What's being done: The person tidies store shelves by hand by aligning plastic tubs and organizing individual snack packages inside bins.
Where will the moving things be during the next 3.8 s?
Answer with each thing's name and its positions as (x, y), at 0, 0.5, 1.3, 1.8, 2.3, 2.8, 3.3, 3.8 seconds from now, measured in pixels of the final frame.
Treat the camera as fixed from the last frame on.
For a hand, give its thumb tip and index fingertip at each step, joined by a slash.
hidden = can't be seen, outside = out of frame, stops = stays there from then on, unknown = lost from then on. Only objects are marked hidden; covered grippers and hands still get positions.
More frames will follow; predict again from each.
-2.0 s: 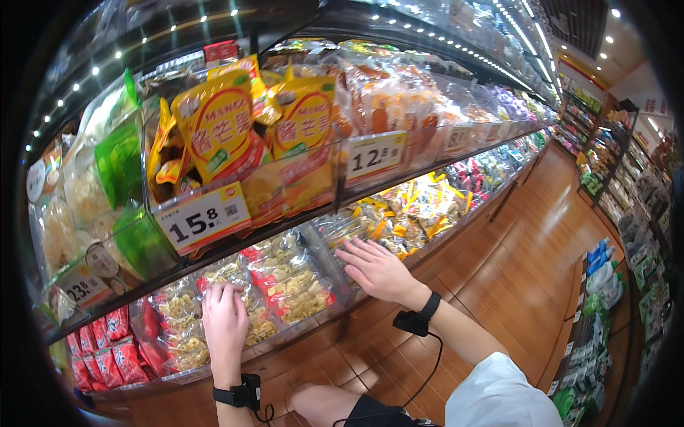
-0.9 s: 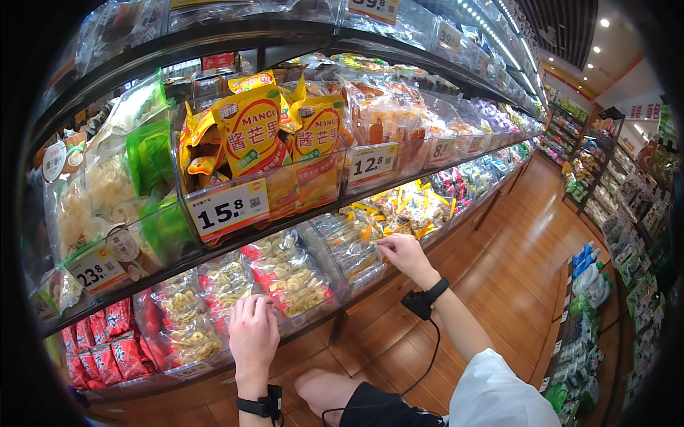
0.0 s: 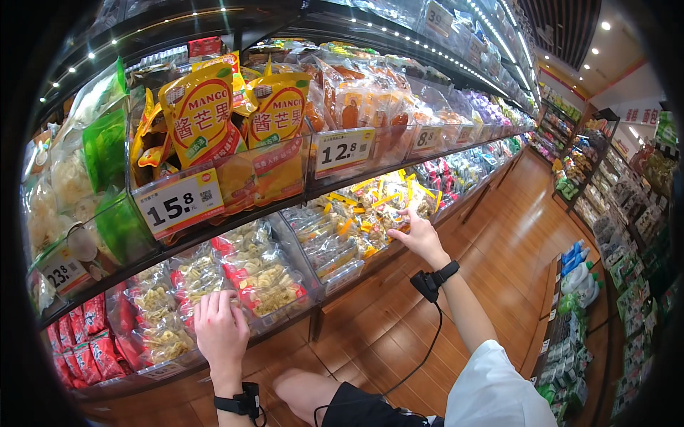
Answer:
right hand: (389, 230)/(402, 213) (397, 199)/(407, 189) (392, 204)/(399, 182) (375, 199)/(398, 182) (376, 198)/(397, 198) (366, 210)/(393, 186) (360, 217)/(386, 189) (377, 217)/(401, 192)

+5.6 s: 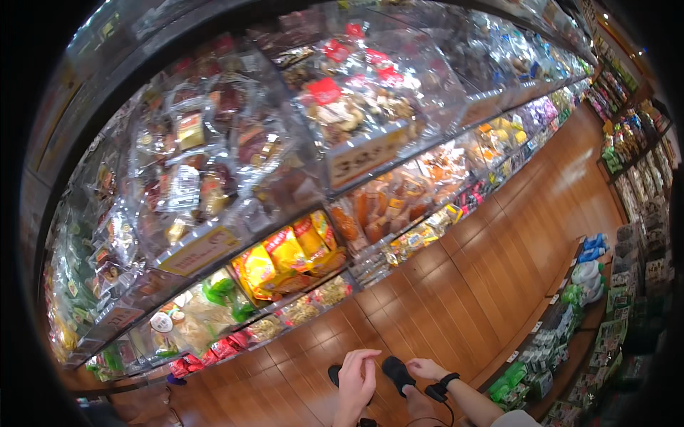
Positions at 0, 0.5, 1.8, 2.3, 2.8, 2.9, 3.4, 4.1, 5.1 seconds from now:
clear snack bag with orange label: hidden (436, 160) (436, 160) (436, 160) (427, 166) (436, 165) (451, 159) (437, 163) (468, 141)
left hand: (366, 358)/(371, 352) (404, 271)/(408, 241) (442, 171)/(436, 146) (441, 171)/(417, 138) (407, 181)/(403, 157) (419, 171)/(412, 156) (448, 135)/(441, 135) (404, 160)/(393, 145) (504, 153)/(495, 132)
right hand: (407, 363)/(405, 358) (445, 410)/(442, 408) (489, 372)/(485, 370) (448, 379)/(453, 365) (461, 376)/(469, 367) (462, 377)/(471, 368) (466, 376)/(474, 366) (468, 368)/(473, 359) (472, 362)/(476, 356)

